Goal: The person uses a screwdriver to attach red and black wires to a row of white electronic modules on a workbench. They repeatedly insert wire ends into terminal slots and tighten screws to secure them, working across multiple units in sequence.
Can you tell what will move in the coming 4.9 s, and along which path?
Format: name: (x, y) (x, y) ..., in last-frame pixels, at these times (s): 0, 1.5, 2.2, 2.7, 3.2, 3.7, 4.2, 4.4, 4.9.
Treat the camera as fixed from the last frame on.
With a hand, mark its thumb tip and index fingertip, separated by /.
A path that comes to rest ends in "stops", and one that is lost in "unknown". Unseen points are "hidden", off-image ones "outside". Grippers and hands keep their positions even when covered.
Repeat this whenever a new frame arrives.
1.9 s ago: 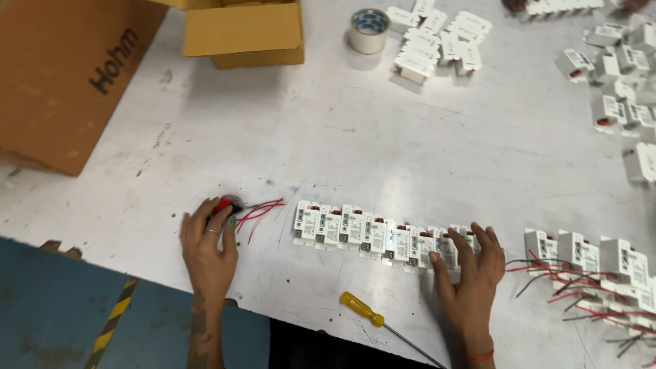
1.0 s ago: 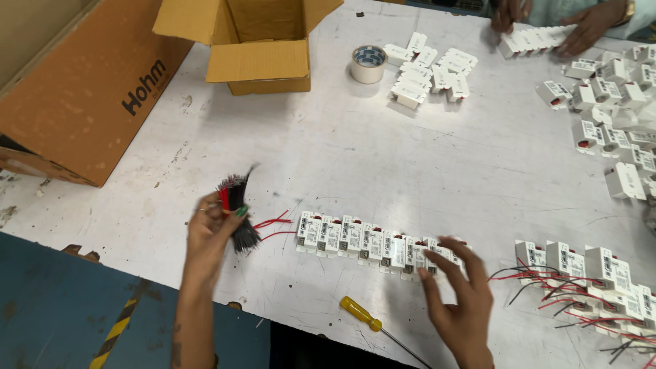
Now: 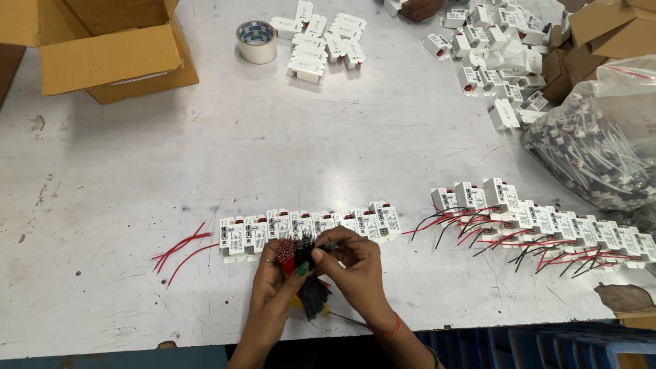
banded bundle of red and black wires: (300, 272) (307, 298) (305, 304) (309, 344) outside (100, 222) (37, 228) stops
bunch of black wires: hidden hidden hidden (337, 333) (344, 355) (397, 246) (291, 239) (271, 244) (229, 246)
left hand: (301, 267)/(295, 240) (322, 280)/(326, 278) (317, 278)/(323, 281) (331, 320)/(333, 329) (311, 350)/(313, 355) (119, 229)/(96, 224) (274, 257)/(280, 226) (270, 243)/(286, 234) (226, 242)/(234, 236)
right hand: (316, 253)/(317, 246) (322, 288)/(323, 278) (337, 314)/(328, 285) (346, 344)/(353, 328) (376, 348)/(376, 330) (411, 256)/(416, 255) (305, 255)/(307, 277) (283, 260)/(277, 284) (271, 271)/(266, 261)

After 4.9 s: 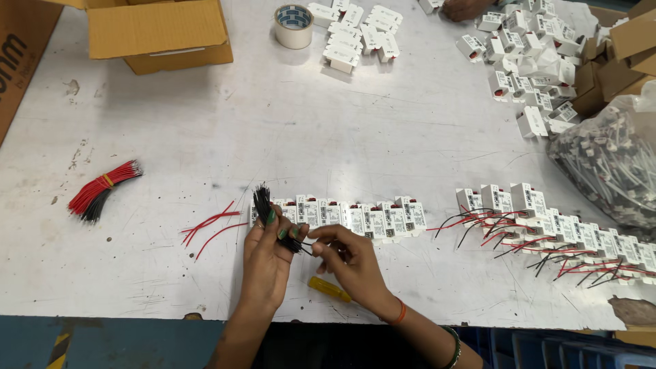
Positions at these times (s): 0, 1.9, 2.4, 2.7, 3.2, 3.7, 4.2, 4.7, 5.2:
banded bundle of red and black wires: (105, 186) (105, 186) (105, 186) (105, 186) (105, 186) (105, 186) (126, 159) (200, 139) (417, 231)
bunch of black wires: (275, 220) hidden hidden hidden (147, 197) (169, 198) (159, 233) stops

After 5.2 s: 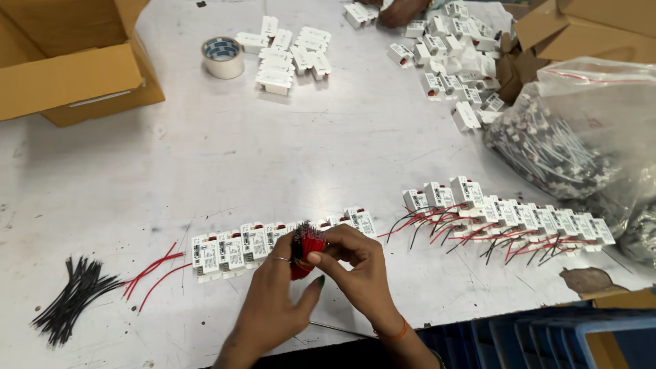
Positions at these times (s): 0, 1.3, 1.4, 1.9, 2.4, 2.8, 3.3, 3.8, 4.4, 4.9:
banded bundle of red and black wires: (305, 256) (297, 287) (296, 301) (285, 324) (275, 328) (277, 342) outside (109, 337) outside outside
bunch of red wires: hidden hidden hidden (305, 317) (302, 330) (299, 341) (297, 360) (384, 236) (323, 277) (268, 275)
left hand: (317, 275)/(300, 233) (303, 273)/(316, 277) (305, 291)/(316, 292) (295, 305)/(307, 308) (295, 321)/(302, 319) (297, 327)/(300, 336) (290, 351)/(288, 367) (152, 302)/(157, 302) (104, 252)/(77, 231) (265, 273)/(280, 251)
right hand: (311, 255)/(311, 245) (317, 278)/(317, 273) (318, 289)/(318, 284) (320, 317)/(315, 308) (317, 337)/(310, 314) (321, 343)/(311, 322) (332, 356)/(318, 336) (419, 245)/(416, 232) (356, 284)/(355, 274) (292, 290)/(290, 309)

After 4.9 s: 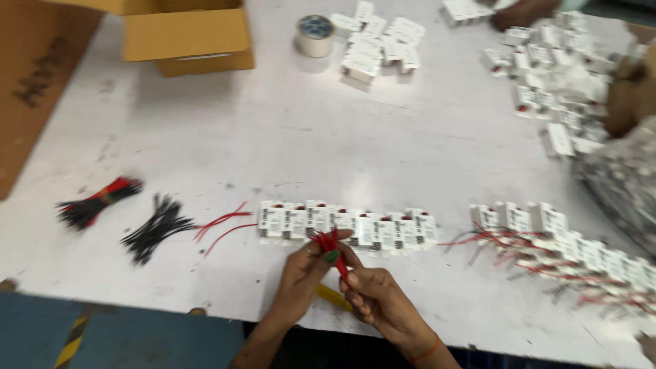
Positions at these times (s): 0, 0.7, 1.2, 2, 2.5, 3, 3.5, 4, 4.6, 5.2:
bunch of black wires: (159, 229) (159, 229) (159, 229) (165, 215) (161, 220) (149, 214) stops
bunch of red wires: (334, 254) (243, 211) (239, 216) (212, 227) stops
small bunch of black wires: hidden hidden hidden hidden hidden (172, 211) (360, 276) (366, 276) (341, 233) (234, 201)
yellow-handled screwdriver: (340, 301) (340, 301) (340, 301) (340, 301) (340, 301) (340, 301) (340, 301) (340, 301) (340, 301) (363, 294)
left hand: (333, 252)/(349, 235) (233, 224)/(235, 207) (231, 224)/(221, 205) (168, 229)/(162, 225) (143, 214)/(139, 212) (165, 215)/(174, 210) (348, 284)/(350, 282) (359, 285)/(361, 280) (339, 238)/(347, 231) (235, 205)/(234, 199)
right hand: (352, 275)/(345, 292) (364, 288)/(355, 294) (377, 287)/(368, 291) (381, 290)/(372, 292) (380, 291)/(372, 292) (380, 279)/(365, 277) (367, 272)/(367, 268) (374, 272)/(370, 262) (376, 262)/(378, 238) (330, 284)/(332, 268)

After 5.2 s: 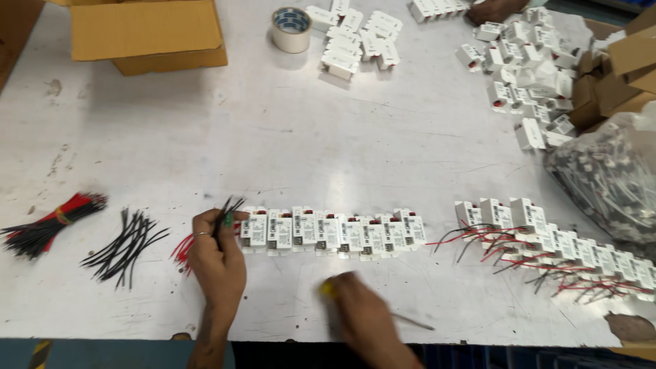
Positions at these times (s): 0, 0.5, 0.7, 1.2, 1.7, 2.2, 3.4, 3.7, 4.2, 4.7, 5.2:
small bunch of black wires: (224, 218) (241, 232) (254, 248) (255, 279) (251, 289) (257, 289) (266, 287) (263, 289) (263, 293) (267, 291) (251, 297)
yellow-handled screwdriver: (367, 306) (431, 242) (437, 238) (488, 294) (406, 305) (397, 305) (304, 280) (335, 290) (313, 291) (296, 286) (333, 306)
row of white electronic modules: (331, 232) (338, 235) (346, 242) (366, 249) stops
left hand: (227, 223)/(225, 216) (242, 244)/(235, 232) (255, 261)/(249, 249) (268, 276)/(267, 274) (267, 290)/(266, 281) (266, 294)/(264, 289) (271, 293)/(266, 290) (269, 293)/(266, 290) (268, 298)/(264, 295) (272, 296)/(269, 291) (252, 301)/(254, 293)
right hand: (331, 298)/(332, 281) (427, 235)/(431, 226) (434, 233)/(437, 226) (526, 288)/(504, 270) (448, 302)/(410, 310) (486, 301)/(429, 334) (341, 269)/(340, 311) (411, 267)/(375, 316) (371, 265)/(349, 317) (337, 264)/(334, 315) (390, 292)/(374, 338)

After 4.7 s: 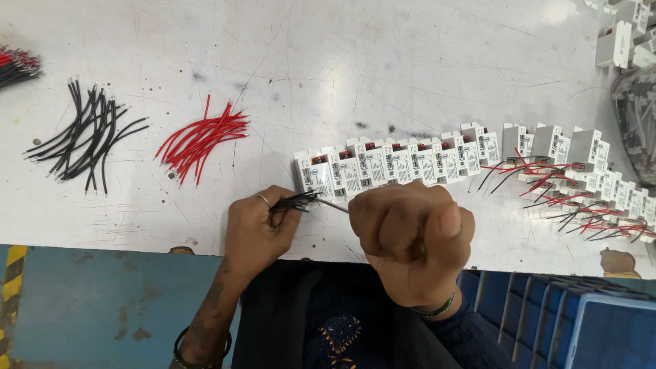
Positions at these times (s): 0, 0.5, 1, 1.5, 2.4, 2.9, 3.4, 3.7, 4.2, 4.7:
small bunch of black wires: (292, 203) (275, 208) (272, 234) (311, 211) (321, 206) (327, 203) (248, 227) (347, 216) (352, 204) (357, 203)
yellow-handled screwdriver: (369, 219) (412, 247) (411, 231) (457, 241) (442, 231) (444, 221) (454, 230) (497, 244) (490, 227) (490, 226)
left hand: (298, 208)/(295, 203) (276, 212)/(278, 203) (281, 237)/(282, 219) (327, 213)/(324, 208) (327, 210)/(325, 202) (333, 207)/(333, 199) (256, 232)/(257, 212) (354, 221)/(350, 217) (363, 205)/(359, 199) (362, 205)/(363, 200)
right hand: (456, 208)/(411, 256) (514, 249)/(453, 283) (501, 226)/(445, 259) (562, 240)/(490, 275) (541, 229)/(477, 265) (534, 214)/(479, 255) (552, 220)/(488, 250) (611, 241)/(528, 273) (591, 216)/(522, 250) (589, 215)/(520, 249)

